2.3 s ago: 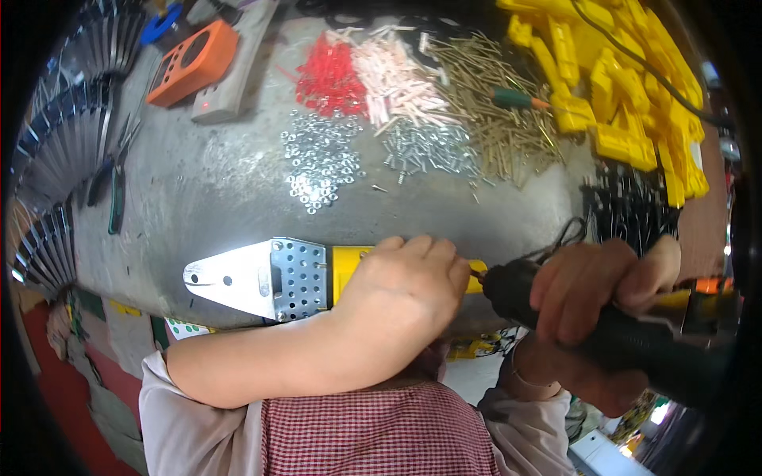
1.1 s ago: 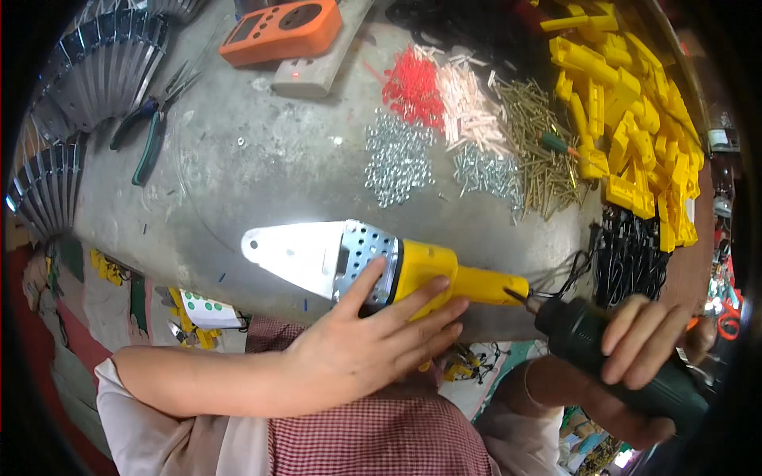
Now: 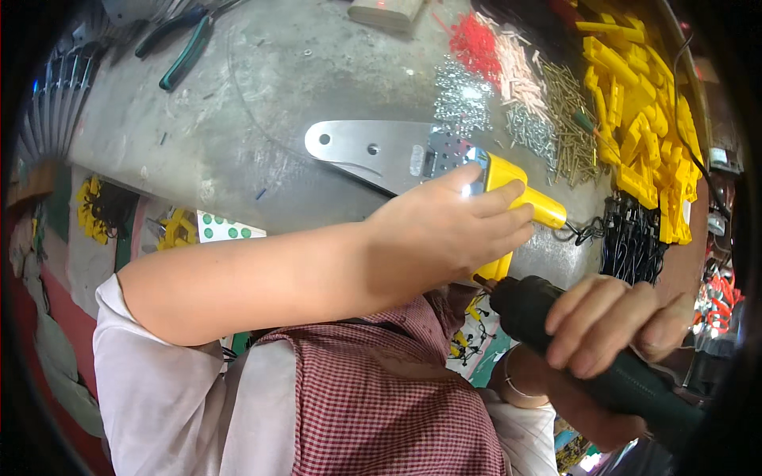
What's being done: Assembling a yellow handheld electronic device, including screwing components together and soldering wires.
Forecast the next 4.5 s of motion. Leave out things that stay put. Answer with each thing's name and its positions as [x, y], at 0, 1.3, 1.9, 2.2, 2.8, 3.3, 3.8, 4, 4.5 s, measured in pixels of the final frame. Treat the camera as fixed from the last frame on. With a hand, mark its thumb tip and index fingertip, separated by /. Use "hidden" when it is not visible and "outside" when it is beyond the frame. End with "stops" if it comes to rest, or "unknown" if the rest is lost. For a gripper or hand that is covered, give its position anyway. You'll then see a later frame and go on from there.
assembled yellow welding tool with metal plate: [476, 176] [475, 181] [451, 222] [451, 222] [451, 222] [450, 218] [444, 223] [443, 224] [438, 223]
dark green electric screwdriver: [589, 351] [613, 347] [637, 305] [617, 292] [615, 265] [586, 254] [582, 256] stops
left hand: [476, 253]/[525, 227] [490, 267]/[516, 241] [423, 66]/[487, 53] [391, 72]/[460, 56] [372, 147]/[381, 128] [412, 210]/[421, 197] [402, 220]/[421, 200] stops
right hand: [657, 407]/[683, 349] [639, 364]/[632, 357] [682, 331]/[688, 279] [659, 312]/[662, 266] [657, 267]/[650, 232] [632, 263]/[621, 235] [629, 259]/[616, 235] [629, 261]/[616, 238] [630, 267]/[616, 243]

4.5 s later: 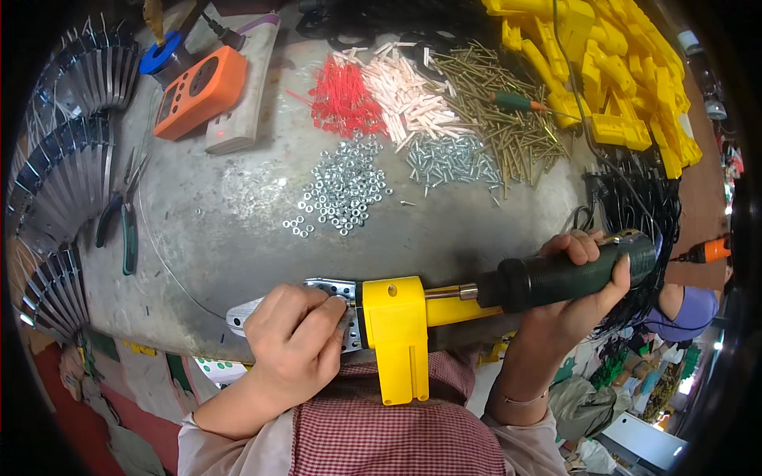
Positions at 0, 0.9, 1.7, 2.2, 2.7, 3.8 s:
assembled yellow welding tool with metal plate: [367, 315] [374, 317] [369, 312] [367, 308] [365, 311] [364, 378]
dark green electric screwdriver: [564, 276] [600, 285] [561, 300] [561, 303] [563, 312] [651, 222]
left hand: [336, 322]/[337, 304] [283, 247]/[283, 239] [331, 345]/[326, 341] [337, 343]/[336, 335] [333, 346]/[346, 333] [332, 411]/[333, 383]
right hand: [629, 261]/[603, 240] [658, 289]/[646, 251] [618, 301]/[602, 276] [619, 300]/[602, 279] [624, 305]/[605, 284] [587, 180]/[599, 179]

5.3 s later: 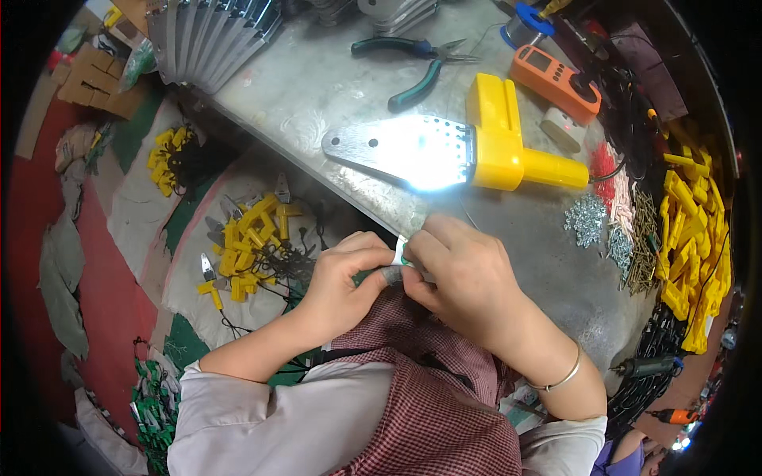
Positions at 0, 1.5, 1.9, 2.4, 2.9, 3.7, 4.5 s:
assembled yellow welding tool with metal plate: [474, 155] [455, 196] [243, 230] hidden hidden hidden hidden
perforated metal heating plate with white wires: hidden hidden hidden hidden [540, 271] [544, 294] [539, 288]
white sheet of green dot stickers: [401, 253] [416, 272] stops
left hand: [388, 277]/[398, 262] [417, 238]/[449, 177] [249, 260]/[251, 240] [173, 56]/[155, 35] [491, 287]/[559, 242] [543, 323]/[587, 277] [538, 319]/[586, 276]
right hand: [414, 270]/[426, 260] [658, 110]/[638, 108] [603, 201]/[601, 179] [601, 254]/[604, 233] [635, 200]/[633, 202] [644, 218]/[642, 215] [624, 217]/[632, 207]

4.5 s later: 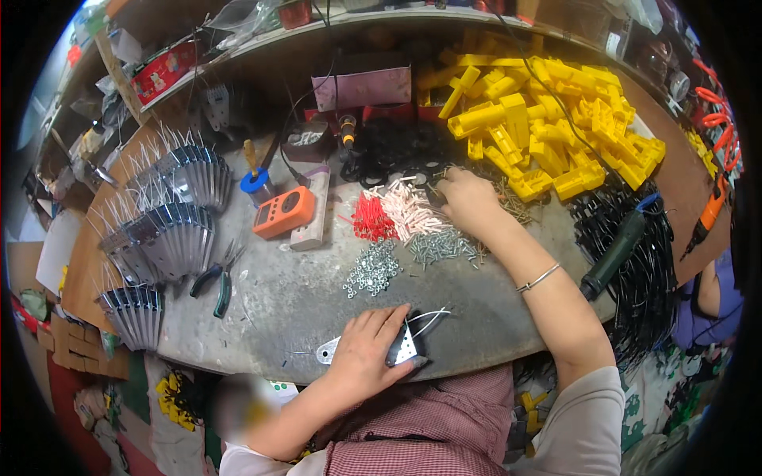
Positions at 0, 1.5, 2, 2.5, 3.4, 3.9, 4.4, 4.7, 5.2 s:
perforated metal heating plate with white wires: [375, 346] [378, 341] [381, 343] [375, 349] [385, 334] stops
yellow plastic handle housing: [580, 180] [580, 180] [580, 180] [580, 180] [330, 326] [328, 328] [392, 324] [402, 306] [468, 308]
black gasket ring: [438, 181] [437, 321] [425, 338] [417, 349] [419, 330] [419, 330] hidden hidden hidden
pair of long brass screws: hidden hidden hidden hidden hidden hidden [474, 308] [438, 309] [467, 326]
left hand: [409, 362]/[406, 305] [402, 359]/[403, 297] [410, 372]/[421, 299] [415, 371]/[429, 318] [370, 339]/[364, 280] [360, 338]/[361, 288] [397, 344]/[393, 291] [396, 341]/[385, 294] [411, 353]/[391, 300]
right hand: [447, 207]/[446, 192] [448, 341]/[458, 334] [431, 360]/[438, 344] [516, 239]/[519, 232] [542, 207]/[547, 202] [533, 215]/[534, 196] [487, 278]/[482, 257] [453, 297]/[453, 280] [473, 293]/[487, 286]

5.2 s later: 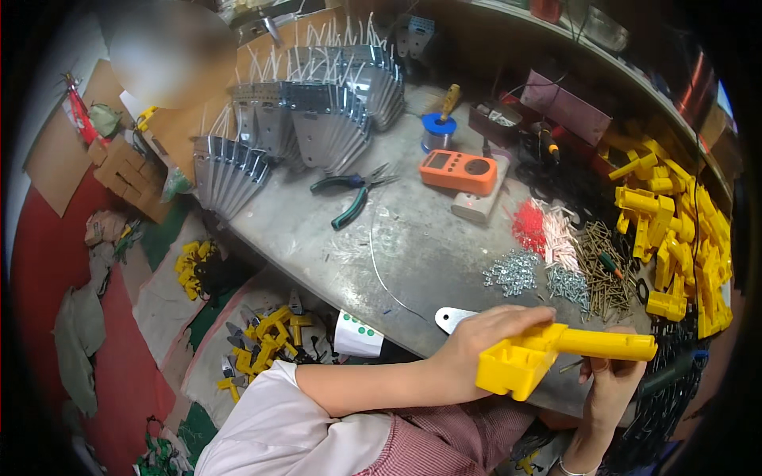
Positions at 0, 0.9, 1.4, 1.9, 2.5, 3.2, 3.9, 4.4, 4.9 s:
dark green electric screwdriver: [667, 376] [667, 376] [667, 376] [667, 376] [667, 376] [667, 376] [643, 369] [632, 373] [615, 368]
perforated metal heating plate with white wires: [462, 320] [462, 320] [499, 331] [482, 341] [478, 341] [455, 326] [459, 320] [460, 319] [453, 326]
yellow plastic handle housing: [542, 349] [548, 363] [561, 354] [544, 365] [533, 357] [533, 350] [541, 347] stops
black gasket ring: hidden hidden [535, 344] [522, 354] [521, 354] hidden hidden hidden hidden
pair of long brass screws: [575, 364] [554, 352] [542, 346] [527, 353] hidden hidden hidden hidden hidden
left hand: [530, 365]/[545, 310] [535, 362]/[562, 322] [513, 372]/[542, 310] [501, 378]/[532, 329] [495, 376]/[532, 329] [486, 379]/[554, 370] [491, 371]/[565, 330] [491, 371]/[566, 329] [492, 382]/[564, 322]
right hand: [600, 341]/[605, 341] [590, 339]/[614, 336] [583, 372]/[592, 343] [560, 390]/[569, 356] [549, 386]/[560, 360] [589, 381]/[616, 358] [677, 365]/[669, 328] [667, 369]/[657, 345] [654, 368]/[644, 344]

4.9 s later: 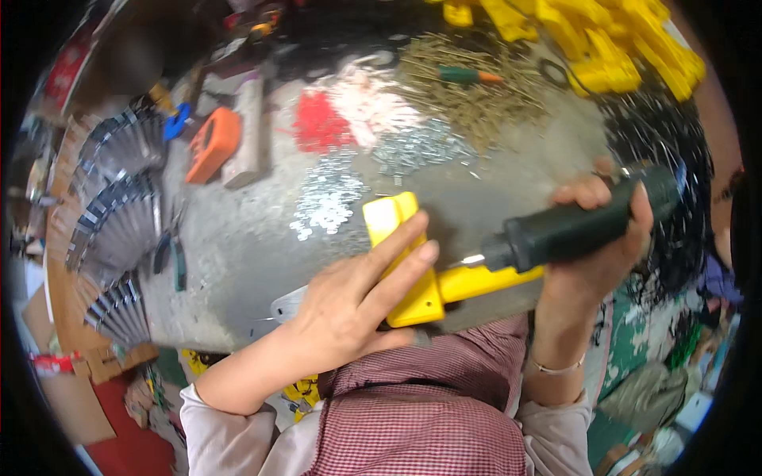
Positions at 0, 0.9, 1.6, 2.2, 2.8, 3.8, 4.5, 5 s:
dark green electric screwdriver: [577, 226] [600, 210] [590, 223] [593, 224] [623, 260] [599, 270] [598, 277] [596, 286]
perforated metal heating plate with white wires: [312, 307] [350, 297] [351, 301] [348, 306] [345, 304] [338, 299] stops
left hand: [403, 334]/[421, 232] [300, 225]/[302, 217] [368, 301]/[360, 294] [360, 303]/[369, 281] [380, 321]/[364, 267] [298, 222]/[296, 216] [369, 335]/[370, 320] [366, 331]/[370, 320]
right hand: [646, 196]/[607, 164] [647, 185]/[616, 156] [646, 194]/[614, 174] [643, 180]/[610, 165] [683, 233]/[658, 200] [653, 254]/[632, 225] [653, 259]/[628, 234] [656, 261]/[630, 238]

